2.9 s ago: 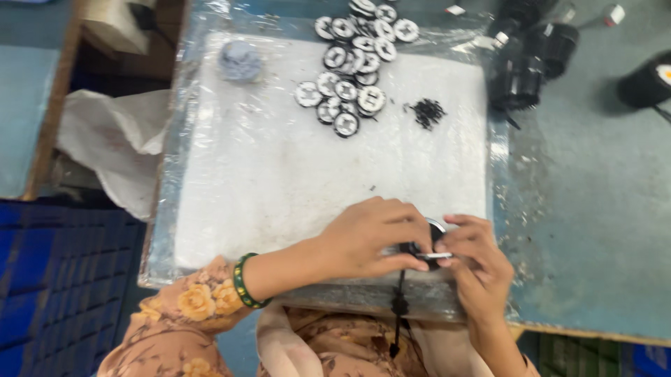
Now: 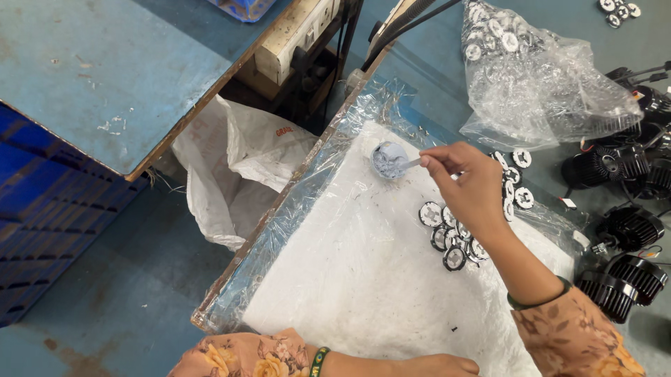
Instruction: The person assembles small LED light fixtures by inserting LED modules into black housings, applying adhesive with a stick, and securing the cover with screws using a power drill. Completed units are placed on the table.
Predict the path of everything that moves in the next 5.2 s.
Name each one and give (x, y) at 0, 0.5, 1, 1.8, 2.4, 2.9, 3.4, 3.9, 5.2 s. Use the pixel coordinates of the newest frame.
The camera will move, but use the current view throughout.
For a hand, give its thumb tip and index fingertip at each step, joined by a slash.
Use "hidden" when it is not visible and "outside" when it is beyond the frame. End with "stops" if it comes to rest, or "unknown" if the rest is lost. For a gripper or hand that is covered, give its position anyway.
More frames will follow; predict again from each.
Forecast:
thin adhesive applicator stick: (407, 164) (396, 162) (395, 161) (397, 164) (394, 160) (403, 166) (411, 163) (404, 160) outside
right hand: (424, 160)/(423, 154) (407, 162)/(408, 162) (415, 161)/(408, 158) (411, 161)/(405, 159) (406, 162)/(403, 161) (419, 161)/(414, 159) (425, 156)/(421, 156) (415, 156)/(413, 153) outside

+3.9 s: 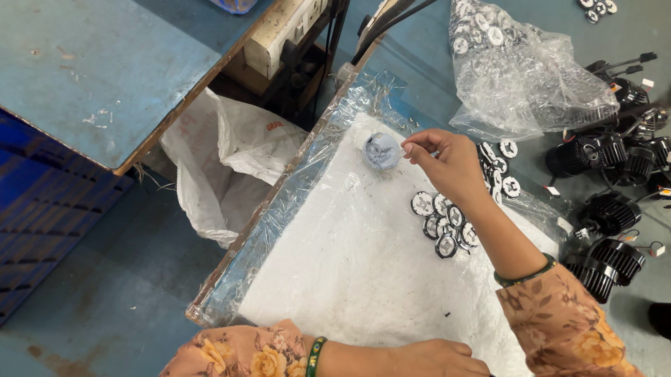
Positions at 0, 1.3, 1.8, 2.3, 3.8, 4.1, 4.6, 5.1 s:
thin adhesive applicator stick: (396, 151) outside outside outside outside outside outside outside
right hand: (407, 148)/(405, 145) outside outside outside outside outside outside outside

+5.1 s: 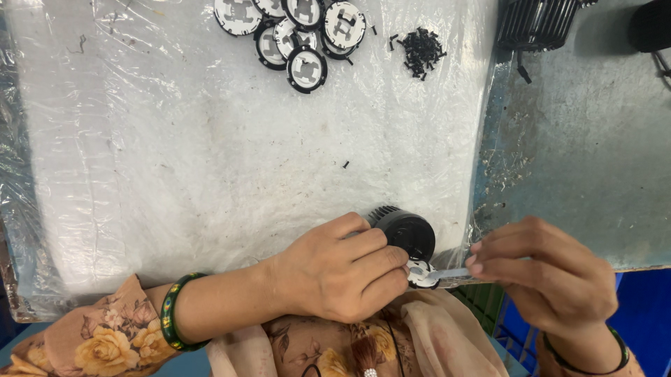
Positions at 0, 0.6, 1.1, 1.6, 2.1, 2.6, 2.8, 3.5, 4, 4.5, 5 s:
black finned light housing with cable: (405, 232) (405, 233) (412, 229) (432, 219) (433, 216) (403, 233) (401, 236) (396, 233) (395, 230) (394, 245) (389, 245)
round white LED module: (421, 274) (422, 275) (428, 265) (438, 250) (435, 242) (411, 236) (404, 238) (397, 225) (399, 229) (404, 251) (404, 253)
thin adhesive applicator stick: (449, 273) (448, 262) (464, 160) outside outside outside stops
left hand: (397, 280)/(394, 269) (396, 281)/(394, 270) (399, 265)/(397, 262) (420, 249)/(409, 247) (422, 254)/(418, 238) (403, 251)/(400, 220) (388, 245)/(400, 225) (380, 240)/(392, 213) (377, 240)/(401, 217) (374, 288)/(416, 256) (372, 281)/(415, 257)
right hand: (481, 259)/(480, 258) (473, 251)/(473, 250) (490, 149)/(486, 145) outside outside (483, 200)/(483, 184) (447, 228)/(448, 215) (376, 260)/(435, 201) (360, 248)/(417, 186) (370, 265)/(425, 201) (374, 282)/(368, 279)

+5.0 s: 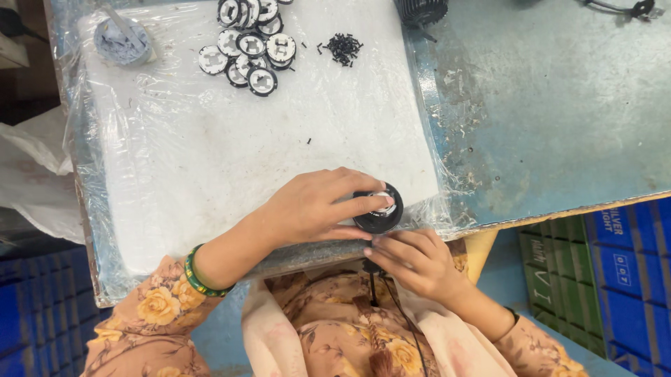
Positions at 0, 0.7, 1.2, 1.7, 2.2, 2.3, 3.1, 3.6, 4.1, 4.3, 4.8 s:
black finned light housing with cable: (377, 208) (381, 207) (381, 200) (371, 182) (376, 181) (377, 183) (376, 173) (379, 180) (380, 177) (382, 179) (379, 187)
round white LED module: (382, 203) (384, 201) (381, 190) (367, 159) (369, 159) (372, 161) (367, 149) (370, 156) (368, 153) (372, 155) (372, 161)
left hand: (365, 238)/(387, 200) (366, 235)/(387, 197) (369, 227)/(386, 187) (367, 202)/(370, 156) (372, 199)/(373, 156) (372, 201)/(375, 156) (371, 186)/(376, 150) (372, 192)/(377, 154) (373, 186)/(377, 150) (373, 188)/(376, 152) (369, 199)/(377, 158)
right hand: (384, 257)/(372, 250) (389, 254)/(372, 242) (387, 256)/(378, 246) (394, 231)/(378, 219) (390, 226)/(377, 220) (392, 228)/(379, 221) (386, 207)/(380, 210) (391, 214)/(384, 217) (405, 212)/(399, 206) (407, 228)/(395, 215) (390, 229)/(384, 222)

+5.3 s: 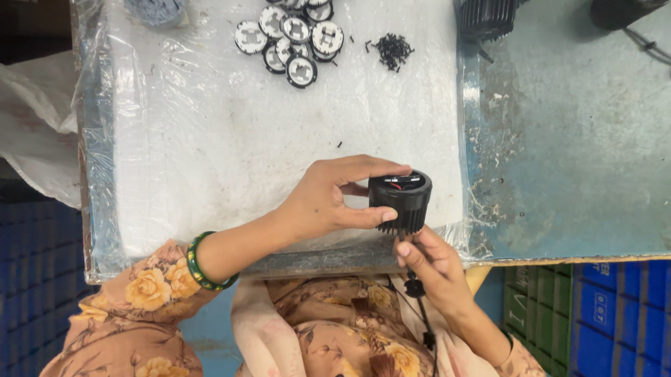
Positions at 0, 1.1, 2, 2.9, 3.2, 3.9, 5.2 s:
black finned light housing with cable: (399, 201) (403, 198) (408, 218) (411, 225) (415, 223) (416, 227) (424, 236)
round white LED module: (401, 179) (403, 181) (405, 214) (401, 216) (404, 215) (404, 219) hidden
left hand: (389, 217)/(406, 170) (389, 221)/(407, 179) (386, 247)/(406, 216) (379, 246)/(396, 228) (383, 249)/(402, 226) (372, 238)/(402, 228) (395, 226)/(402, 212)
right hand: (403, 250)/(396, 245) (405, 237)/(395, 224) (386, 242)/(425, 193) (387, 249)/(423, 198) (391, 251)/(427, 197) (393, 249)/(428, 199) (398, 254)/(431, 204)

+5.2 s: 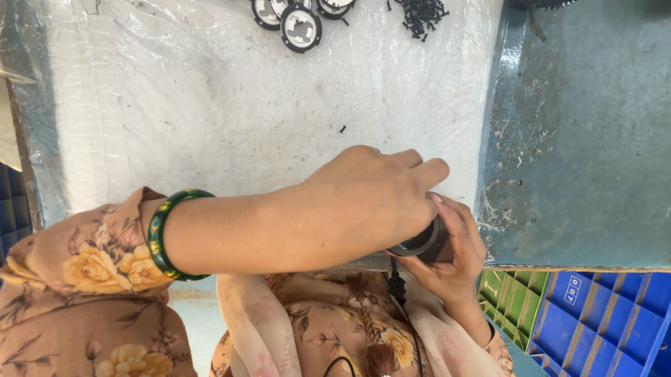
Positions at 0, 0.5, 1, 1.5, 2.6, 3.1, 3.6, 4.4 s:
black finned light housing with cable: (424, 237) (424, 238) (434, 247) (430, 246) (424, 238) (426, 241) (426, 244) (414, 232)
left hand: (394, 227)/(404, 212) (392, 224)/(409, 209) (400, 240)/(412, 223) (402, 239)/(414, 219) (371, 244)/(390, 223) (382, 246)/(395, 229) (382, 248)/(400, 228) (381, 235)/(398, 220)
right hand: (391, 247)/(435, 199) (393, 246)/(437, 200) (398, 249)/(436, 215) (397, 251)/(426, 233) (389, 254)/(444, 221) (392, 256)/(441, 227) (393, 252)/(431, 236) (423, 47)/(428, 35)

